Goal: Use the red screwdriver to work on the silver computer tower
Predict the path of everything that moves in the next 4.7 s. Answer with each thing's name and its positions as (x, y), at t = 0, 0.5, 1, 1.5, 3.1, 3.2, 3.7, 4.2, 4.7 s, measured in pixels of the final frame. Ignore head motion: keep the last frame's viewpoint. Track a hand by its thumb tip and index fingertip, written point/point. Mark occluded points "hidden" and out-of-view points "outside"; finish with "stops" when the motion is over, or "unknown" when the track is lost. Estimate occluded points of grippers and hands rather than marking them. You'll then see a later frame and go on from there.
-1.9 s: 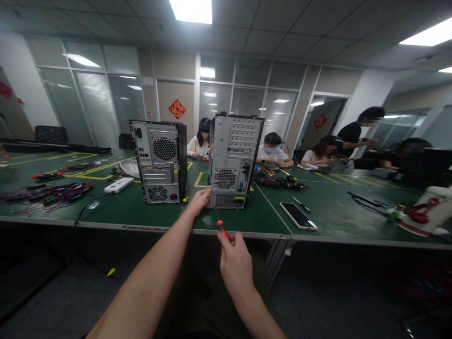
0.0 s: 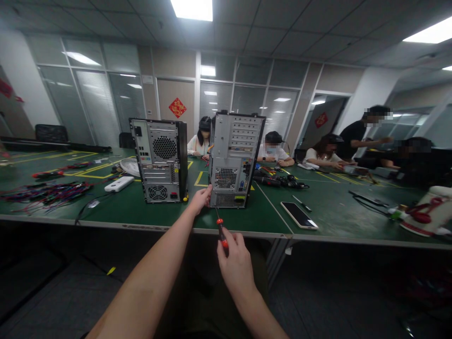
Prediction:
right hand: (223, 242)/(220, 229) (222, 239)/(222, 238) (224, 242)/(221, 233) (224, 241)/(223, 233) (223, 236)/(224, 240) (220, 239)/(222, 239) (223, 243)/(218, 231) (221, 239)/(222, 238) (225, 244)/(218, 234)

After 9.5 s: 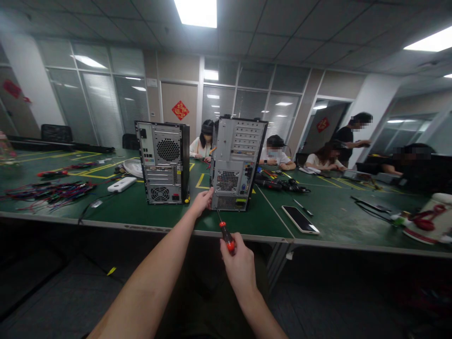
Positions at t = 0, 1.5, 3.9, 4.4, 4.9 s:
red and black screwdriver: (225, 230) (223, 230) hidden (214, 223) (205, 219)
right hand: (223, 240)/(225, 244) (223, 239)/(225, 233) unknown

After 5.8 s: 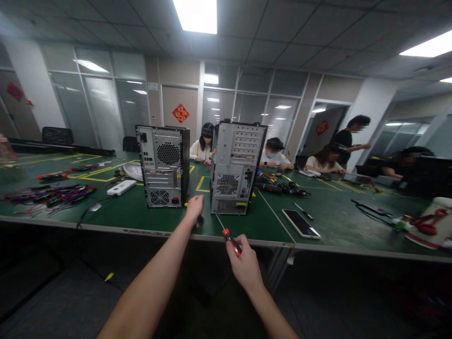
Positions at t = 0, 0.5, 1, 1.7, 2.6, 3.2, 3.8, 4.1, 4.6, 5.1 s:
red and black screwdriver: (228, 235) (234, 243) (234, 244) (233, 244) (235, 245) (239, 243) (255, 239) stops
left hand: (203, 195)/(203, 202) (214, 200)/(219, 210) (214, 202)/(222, 213) (214, 204)/(223, 212) (214, 204)/(223, 214) (216, 203)/(223, 211) (213, 205)/(213, 203) stops
right hand: (228, 241)/(233, 248) (235, 250)/(238, 257) (235, 252)/(238, 259) (234, 252)/(237, 259) (234, 254)/(238, 259) (241, 250)/(243, 258) (255, 245)/(258, 249) stops

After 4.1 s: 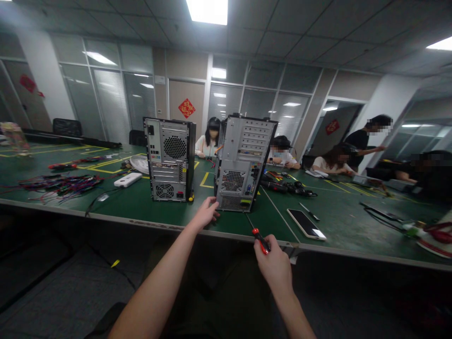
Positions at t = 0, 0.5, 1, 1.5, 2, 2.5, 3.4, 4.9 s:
right hand: (258, 242)/(261, 246) (257, 240)/(261, 245) (257, 241)/(261, 245) (258, 240)/(261, 245) (260, 236)/(261, 233) (259, 230)/(259, 232) (259, 243)/(259, 233) (253, 246)/(257, 240)

